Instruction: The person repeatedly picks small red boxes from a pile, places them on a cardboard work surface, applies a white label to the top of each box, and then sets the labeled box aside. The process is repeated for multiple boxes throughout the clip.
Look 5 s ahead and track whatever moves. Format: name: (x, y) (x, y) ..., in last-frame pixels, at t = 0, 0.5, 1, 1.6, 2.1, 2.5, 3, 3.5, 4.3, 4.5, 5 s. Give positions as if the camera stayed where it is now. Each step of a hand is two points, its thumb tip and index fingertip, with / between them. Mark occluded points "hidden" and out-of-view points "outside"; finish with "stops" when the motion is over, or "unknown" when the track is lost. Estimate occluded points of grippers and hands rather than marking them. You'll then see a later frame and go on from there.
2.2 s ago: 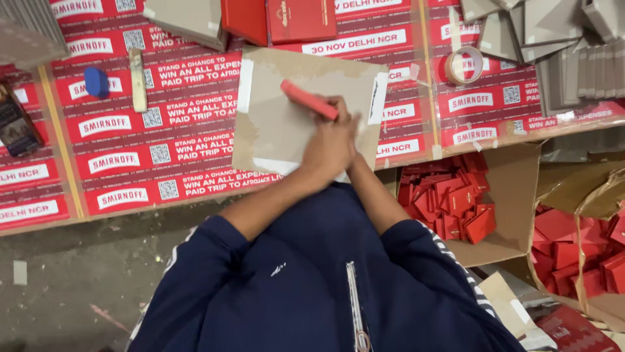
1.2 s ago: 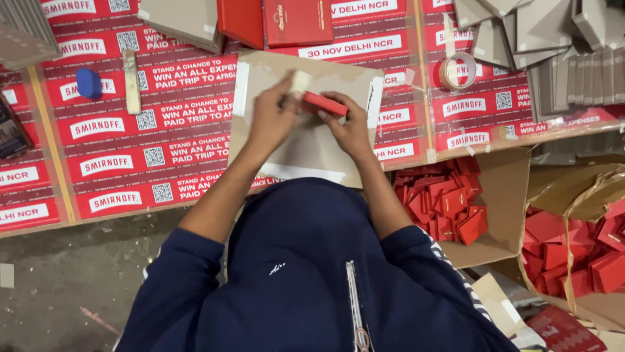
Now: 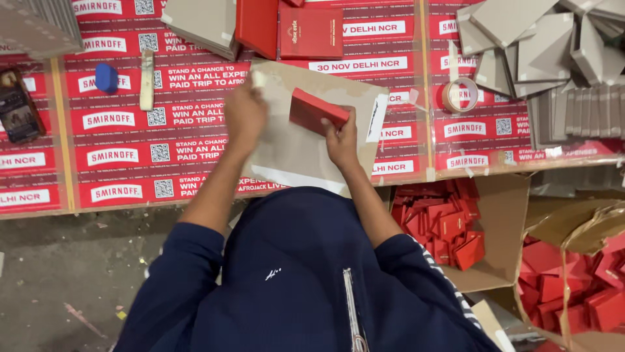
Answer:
small red box: (318, 111) (330, 123) (326, 130) (329, 130) (325, 128) (321, 115) (330, 108) (333, 111) (330, 108) (325, 115) (322, 138)
metal blade tool with white taped handle: (257, 82) (312, 118) (303, 109) (319, 115) (316, 170) (297, 152) (271, 128) (271, 128) (271, 128) (271, 128) (284, 134)
left hand: (258, 95)/(256, 80) (307, 124)/(306, 119) (315, 114)/(323, 108) (341, 105)/(345, 96) (315, 173)/(323, 170) (328, 167)/(333, 161) (176, 105)/(171, 106) (37, 74)/outside (207, 160)/(204, 158) (272, 165)/(260, 149) (280, 148)/(272, 134)
right hand: (325, 118)/(337, 108) (332, 114)/(348, 106) (338, 113)/(339, 110) (387, 96)/(341, 109) (341, 112)/(336, 109) (342, 109)/(343, 105) (352, 103)/(351, 99) (353, 108)/(353, 103) (345, 101)/(346, 97) (343, 107)/(344, 104) (321, 121)/(336, 107)

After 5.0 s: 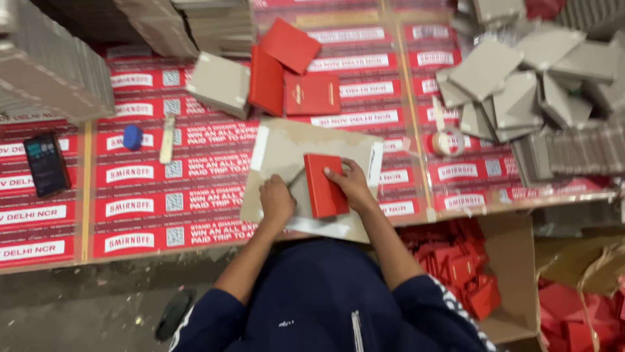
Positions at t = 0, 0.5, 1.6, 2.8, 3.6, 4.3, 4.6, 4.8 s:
small red box: (326, 185) (337, 189) (332, 170) (333, 196) (348, 168) (321, 194) (321, 194) (319, 189)
metal blade tool with white taped handle: (290, 183) (317, 174) (293, 144) (303, 224) (315, 169) (333, 177) (325, 170) (349, 207)
left hand: (286, 196)/(279, 184) (324, 177)/(323, 170) (286, 154)/(290, 136) (310, 240)/(317, 225) (315, 173)/(314, 165) (334, 184)/(336, 167) (322, 179)/(327, 158) (340, 211)/(342, 199)
right hand: (325, 170)/(337, 156) (326, 187)/(319, 173) (340, 174)/(347, 159) (340, 230)/(343, 169) (379, 168)/(361, 171) (347, 208)/(364, 193) (346, 206)/(363, 196) (348, 213)/(365, 194)

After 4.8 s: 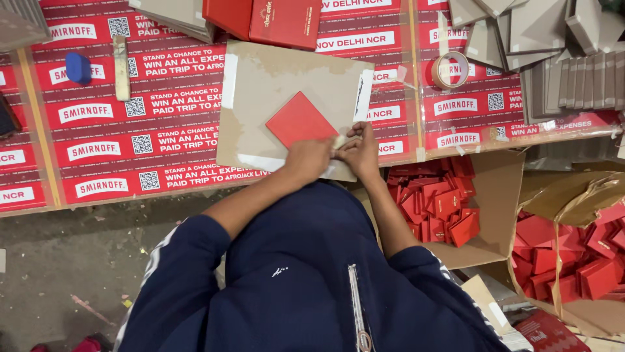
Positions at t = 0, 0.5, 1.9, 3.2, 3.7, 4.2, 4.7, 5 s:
small red box: (302, 125) (361, 135) hidden hidden hidden hidden hidden hidden
small red box: (285, 22) (285, 22) (291, 26) (301, 102) (295, 100) (294, 91) (294, 91) (294, 83)
metal blade tool with white taped handle: (334, 145) (302, 132) (240, 82) (282, 63) (275, 54) (301, 123) (301, 111) (268, 97)
left hand: (324, 149)/(327, 136) (302, 134)/(301, 136) (238, 92)/(237, 76) (284, 68)/(280, 58) (281, 63)/(279, 55) (314, 128)/(322, 120) (313, 124)/(322, 115) (273, 114)/(276, 101)
right hand: (333, 151)/(353, 130) (375, 150)/(383, 152) (315, 34)/(322, 28) (310, 101)/(311, 102) (310, 103)/(309, 100) (358, 71)/(311, 96) (349, 70)/(309, 97) (305, 91)/(307, 89)

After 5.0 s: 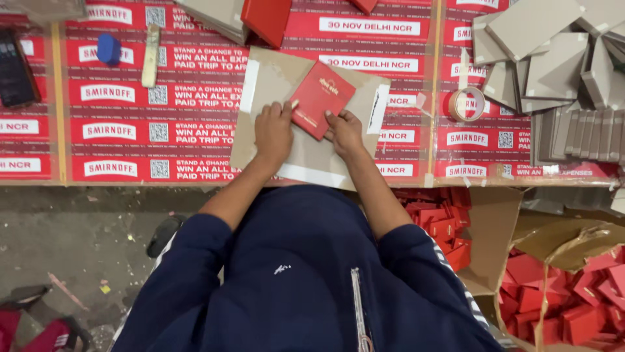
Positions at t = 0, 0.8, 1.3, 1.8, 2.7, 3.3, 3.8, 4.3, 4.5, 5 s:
small red box: (319, 100) (331, 93) (314, 111) (311, 111) (311, 107) (310, 108) (311, 106) (310, 107) (316, 111) (324, 116)
metal blade tool with white taped handle: (289, 108) (255, 90) (305, 71) (274, 124) (259, 83) (326, 94) (311, 134) (296, 138) (254, 102) (315, 78)
left hand: (291, 124)/(296, 112) (256, 93)/(254, 79) (315, 74)/(325, 69) (270, 126)/(283, 121) (269, 85)/(274, 72) (348, 81)/(342, 76) (309, 138)/(319, 134) (289, 139)/(303, 128) (251, 102)/(252, 88) (301, 99)/(313, 68)
right hand: (326, 107)/(328, 105) (335, 105)/(338, 102) (315, 148)/(317, 133) (316, 150)/(317, 133) (311, 148)/(315, 130) (311, 152)/(314, 137) (310, 156)/(315, 134) (309, 154)/(315, 129) (313, 152)/(321, 130) (330, 140)/(333, 146)

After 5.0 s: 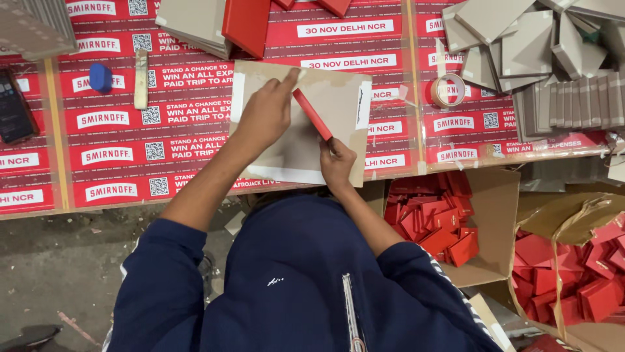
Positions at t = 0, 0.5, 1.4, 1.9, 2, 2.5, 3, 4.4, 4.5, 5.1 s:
small red box: (312, 115) (315, 116) (313, 112) (312, 110) (312, 114) (307, 107) (307, 108) (298, 106) (298, 104) (301, 116)
metal blade tool with white taped handle: (298, 77) (343, 148) (347, 155) (297, 79) (298, 83) (341, 149) (292, 78) (263, 65) (297, 96) (276, 90)
left hand: (288, 99)/(295, 68) (330, 163)/(341, 145) (332, 160)/(343, 146) (284, 94)/(296, 71) (286, 99)/(297, 74) (326, 160)/(342, 135) (291, 86)/(295, 67) (267, 70)/(262, 72) (296, 99)/(294, 90) (276, 84)/(276, 103)
right hand: (321, 138)/(325, 144) (341, 147)/(325, 148) (327, 127)/(326, 131) (325, 123)/(315, 123) (326, 123)/(318, 123) (321, 118)/(316, 120) (318, 114)/(314, 110) (311, 129)/(312, 116) (312, 129)/(312, 116) (304, 132)/(303, 116)

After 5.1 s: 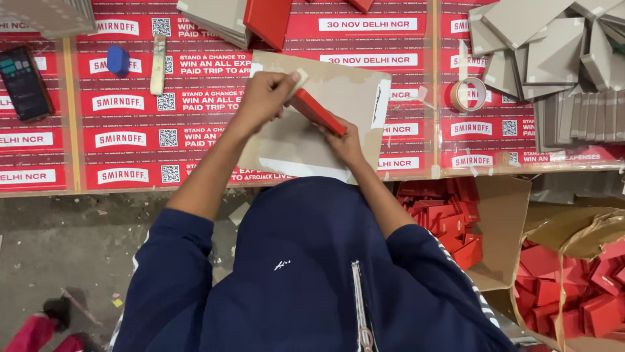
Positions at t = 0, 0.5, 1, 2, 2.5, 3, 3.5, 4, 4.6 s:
small red box: (316, 111) (331, 125) (317, 122) (335, 120) (327, 119) (327, 106) (324, 108) (325, 111) (395, 173)
metal blade tool with white taped handle: (295, 83) (339, 128) (330, 123) (313, 115) (310, 110) (307, 116) (278, 103) (341, 137) (291, 91)
left hand: (295, 77)/(294, 97) (337, 123)/(332, 122) (331, 117)/(328, 112) (317, 119)/(327, 116) (307, 116)/(319, 106) (308, 131)/(310, 111) (279, 104)/(276, 97) (336, 142)/(346, 122) (292, 86)/(287, 71)
right hand: (319, 128)/(318, 112) (331, 136)/(331, 124) (332, 147)/(334, 130) (326, 157)/(352, 113) (339, 129)/(350, 125) (331, 121)/(334, 123) (337, 118)/(335, 118) (329, 150)/(332, 123) (404, 195)/(406, 170)

